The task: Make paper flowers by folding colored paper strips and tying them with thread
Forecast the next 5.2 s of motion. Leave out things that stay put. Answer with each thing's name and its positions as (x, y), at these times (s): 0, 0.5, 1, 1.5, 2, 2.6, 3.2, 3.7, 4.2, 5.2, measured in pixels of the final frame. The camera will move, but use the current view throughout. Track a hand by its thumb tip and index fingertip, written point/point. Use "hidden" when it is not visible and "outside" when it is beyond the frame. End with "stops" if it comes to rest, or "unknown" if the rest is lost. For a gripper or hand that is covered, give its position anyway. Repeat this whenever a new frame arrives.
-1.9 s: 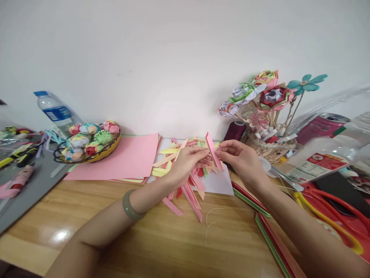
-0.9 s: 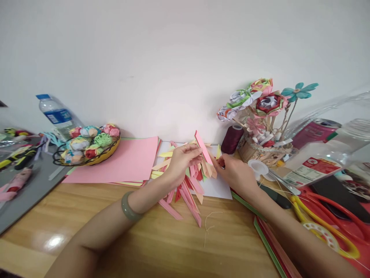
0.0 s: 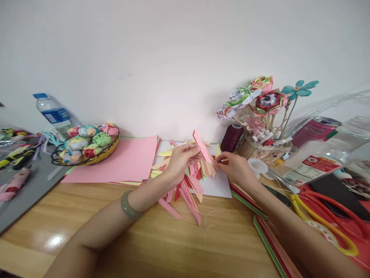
stack of folded colored paper strips: (202, 147) (200, 146) (201, 147) (202, 148) (203, 150) (207, 150) (209, 154) (205, 152) (203, 151) (206, 160)
folded peach paper strip: hidden hidden hidden (213, 159) (214, 147) (208, 149) hidden hidden hidden hidden
left hand: (203, 148)/(201, 150) (202, 147)/(200, 149) (202, 148)/(200, 150) (203, 148)/(202, 150) (204, 150)/(203, 151) (207, 153)/(209, 153) (210, 156)/(209, 151) (208, 148)/(207, 153) (204, 142)/(211, 146) (212, 148)/(212, 158)
right hand: (218, 163)/(216, 164) (213, 165)/(215, 167) (217, 161)/(217, 163) (214, 161)/(216, 161) (220, 153)/(218, 152) (211, 155)/(207, 153) (210, 159)/(209, 163) (208, 161)/(200, 159) (208, 158)/(207, 170) (205, 183)/(203, 139)

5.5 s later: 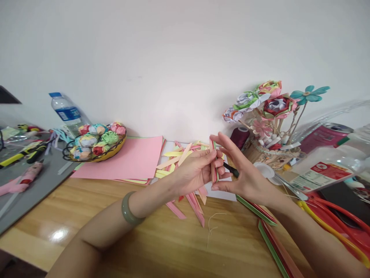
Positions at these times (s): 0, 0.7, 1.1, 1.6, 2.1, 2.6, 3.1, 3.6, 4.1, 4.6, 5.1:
stack of folded colored paper strips: (213, 162) (213, 162) (213, 164) (212, 165) (207, 160) (212, 160) (214, 156) (214, 150) (218, 159) (221, 164) (221, 167)
stack of folded colored paper strips: (256, 210) (256, 210) (256, 210) (256, 210) (256, 210) (256, 210) (256, 210) (256, 210) (256, 210) (256, 210) (258, 198)
left hand: (219, 150)/(223, 156) (216, 149)/(222, 157) (217, 151)/(223, 158) (218, 152)/(220, 160) (209, 147)/(213, 152) (214, 148)/(216, 155) (214, 145)/(222, 150) (216, 153)/(218, 156) (218, 159)/(218, 160) (222, 165)/(222, 166) (223, 168)/(222, 169)
right hand: (212, 184)/(220, 133) (212, 190)/(223, 131) (212, 184)/(223, 131) (211, 185)/(220, 133) (212, 163)/(213, 175) (215, 169)/(216, 178) (219, 166)/(218, 173) (219, 161)/(218, 169) (232, 181)/(232, 183) (254, 199)/(248, 199) (254, 193)/(250, 196)

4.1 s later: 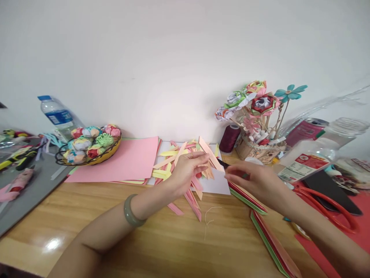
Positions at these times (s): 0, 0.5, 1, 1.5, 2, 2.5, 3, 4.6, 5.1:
stack of folded colored paper strips: (211, 155) (214, 160) (215, 163) (218, 168) (214, 165) (215, 161) (223, 171) (218, 184) (218, 186)
stack of folded colored paper strips: (247, 198) (247, 198) (245, 188) (255, 172) (223, 159) (223, 155) hidden hidden hidden
left hand: (211, 156)/(211, 156) (215, 161)/(215, 162) (216, 163)/(215, 165) (222, 170)/(221, 172) (226, 169)/(225, 172) (221, 164)/(223, 169) (224, 168)/(226, 170) (230, 176)/(224, 187) (229, 177)/(221, 188)
right hand: (225, 176)/(225, 178) (246, 191)/(241, 192) (246, 186)/(243, 189) (235, 171)/(233, 173) (225, 169)/(221, 161) (222, 172)/(215, 158) (228, 165)/(220, 154) (217, 213)/(219, 154) (265, 248)/(264, 228)

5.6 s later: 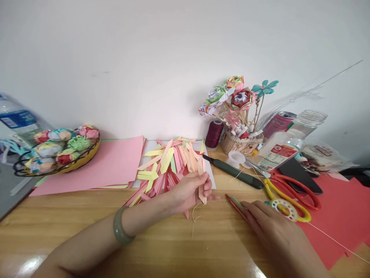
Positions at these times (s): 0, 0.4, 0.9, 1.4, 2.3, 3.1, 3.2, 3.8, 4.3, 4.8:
stack of folded colored paper strips: (202, 181) (202, 184) (200, 177) (198, 174) (200, 174) (205, 170) (211, 175) (216, 184) (202, 179) (205, 179)
stack of folded colored paper strips: (243, 211) (237, 209) (211, 176) (203, 174) (205, 174) hidden hidden hidden hidden hidden
left hand: (212, 173)/(205, 183) (213, 174)/(200, 191) (208, 167)/(209, 171) (205, 164)/(206, 168) (206, 165)/(213, 160) (210, 174)/(212, 177) (209, 182)/(210, 182) (223, 185)/(219, 200) (219, 171)/(211, 183) (214, 174)/(211, 181)
right hand: (249, 211)/(240, 211) (241, 211)/(232, 204) (209, 171)/(208, 168) (205, 171)/(204, 169) (205, 173)/(202, 168) (208, 175)/(209, 161) (204, 180)/(206, 165) (213, 185)/(207, 169) (201, 195)/(200, 162) (197, 201)/(207, 154)

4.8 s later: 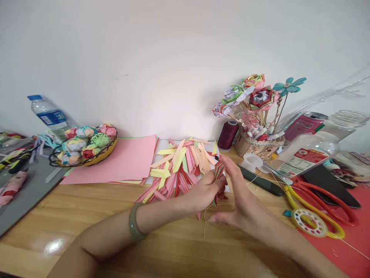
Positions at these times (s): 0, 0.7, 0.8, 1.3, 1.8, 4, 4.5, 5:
stack of folded colored paper strips: (219, 181) (244, 200) (244, 202) (243, 201) (251, 214) (254, 207) stops
left hand: (229, 176)/(226, 183) (249, 208)/(249, 193) (252, 212)/(248, 189) (257, 217)/(254, 213) (258, 227)/(256, 232) (280, 236)/(277, 231) (279, 235)/(276, 231) (280, 237)/(276, 234)
right hand: (211, 203)/(222, 156) (236, 203)/(232, 202) (236, 205)/(233, 203) (241, 210)/(232, 191) (246, 221)/(236, 210) (321, 240)/(300, 191) (304, 242)/(302, 198) (322, 242)/(331, 202)

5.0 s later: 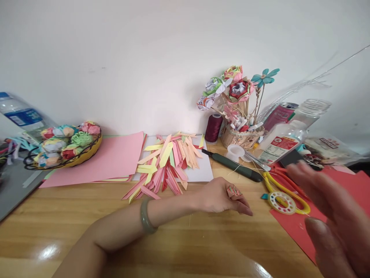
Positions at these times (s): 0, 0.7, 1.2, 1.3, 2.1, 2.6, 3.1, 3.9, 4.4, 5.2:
stack of folded colored paper strips: (234, 193) (221, 170) (218, 173) (218, 174) (224, 200) (226, 198) (224, 197) (222, 181) (224, 171) (217, 161)
left hand: (253, 218)/(251, 215) (235, 162)/(232, 166) (232, 164)/(234, 176) (233, 167)/(237, 182) (221, 202)/(224, 197) (216, 201)/(221, 194) (215, 201)/(221, 195) (220, 180)/(225, 178) (227, 165)/(236, 164) (223, 161)/(219, 162)
right hand: (284, 216)/(288, 180) (252, 176)/(243, 166) (228, 176)/(217, 173) (229, 178)/(218, 177) (248, 211)/(232, 200) (251, 217)/(234, 198) (230, 212)/(225, 192) (234, 187)/(220, 181) (228, 177)/(220, 171) (223, 171)/(213, 165)

